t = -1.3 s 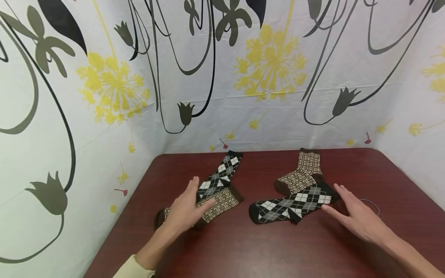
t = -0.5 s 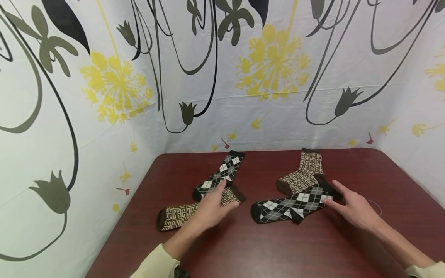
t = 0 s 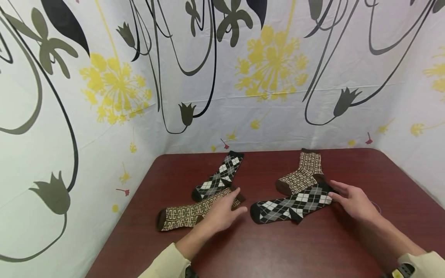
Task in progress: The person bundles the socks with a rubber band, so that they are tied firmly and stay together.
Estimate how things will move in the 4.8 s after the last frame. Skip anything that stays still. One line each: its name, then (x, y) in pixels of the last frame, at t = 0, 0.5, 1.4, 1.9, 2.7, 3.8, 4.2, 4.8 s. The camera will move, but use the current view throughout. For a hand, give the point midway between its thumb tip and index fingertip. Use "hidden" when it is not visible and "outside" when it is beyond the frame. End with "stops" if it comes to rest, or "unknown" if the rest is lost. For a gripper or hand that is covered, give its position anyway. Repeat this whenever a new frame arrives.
black argyle sock: (294, 206) (294, 206) (294, 206) (295, 206) (293, 208) (283, 212) (274, 221) (261, 229)
left hand: (247, 198) (253, 201) (258, 206) (259, 207) (259, 209) (247, 209) (233, 215) (219, 221)
right hand: (334, 186) (336, 183) (331, 180) (331, 180) (328, 183) (325, 188) (316, 199) (307, 208)

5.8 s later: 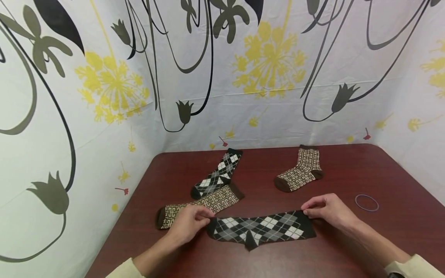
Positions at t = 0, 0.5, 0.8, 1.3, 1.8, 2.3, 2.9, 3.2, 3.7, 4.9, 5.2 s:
left hand: (216, 220) (215, 215) (214, 211) (207, 200) (200, 188) (195, 184) (197, 188) stops
right hand: (306, 212) (307, 207) (305, 199) (296, 181) (284, 165) (271, 159) (260, 155) (255, 154) (250, 153) (243, 153) (244, 152)

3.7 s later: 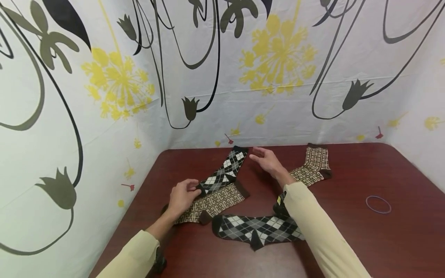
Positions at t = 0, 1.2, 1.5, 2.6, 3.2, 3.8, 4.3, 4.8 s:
right hand: (256, 152) (250, 151) (250, 150) (249, 150) (246, 153) (245, 153) (249, 152) (260, 152)

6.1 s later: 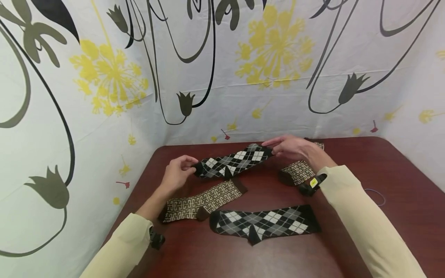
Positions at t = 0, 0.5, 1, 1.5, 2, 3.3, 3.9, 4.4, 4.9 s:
black argyle sock: (232, 164) (239, 175) (243, 178) (248, 191) (252, 207) (262, 223) stops
left hand: (200, 166) (198, 165) (202, 172) (204, 183) (207, 194) (218, 212) (219, 213) (219, 212) (221, 210)
right hand: (272, 150) (279, 151) (286, 155) (297, 168) (302, 183) (314, 206) (314, 210) (312, 209) (312, 207)

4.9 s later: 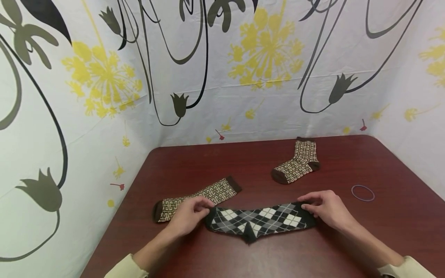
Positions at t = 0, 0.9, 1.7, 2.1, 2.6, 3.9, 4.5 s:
left hand: (216, 209) (216, 212) (214, 210) (205, 203) (187, 192) (161, 196) (161, 198)
right hand: (303, 204) (303, 203) (304, 198) (303, 187) (290, 175) (251, 174) (238, 175)

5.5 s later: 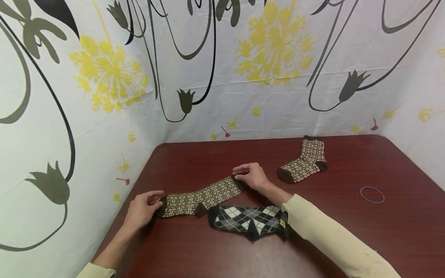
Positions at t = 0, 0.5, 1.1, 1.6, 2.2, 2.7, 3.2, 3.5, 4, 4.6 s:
brown and beige patterned sock: (201, 199) (201, 198) (202, 197) (203, 194) (217, 180) (236, 176) (256, 187) (261, 197) (268, 216) (267, 219)
left hand: (167, 198) (169, 199) (167, 195) (168, 185) (178, 170) (190, 165) (206, 174) (211, 183) (218, 199) (218, 205)
right hand: (238, 174) (240, 175) (242, 174) (246, 172) (264, 163) (286, 158) (305, 163) (311, 174) (316, 191) (309, 195)

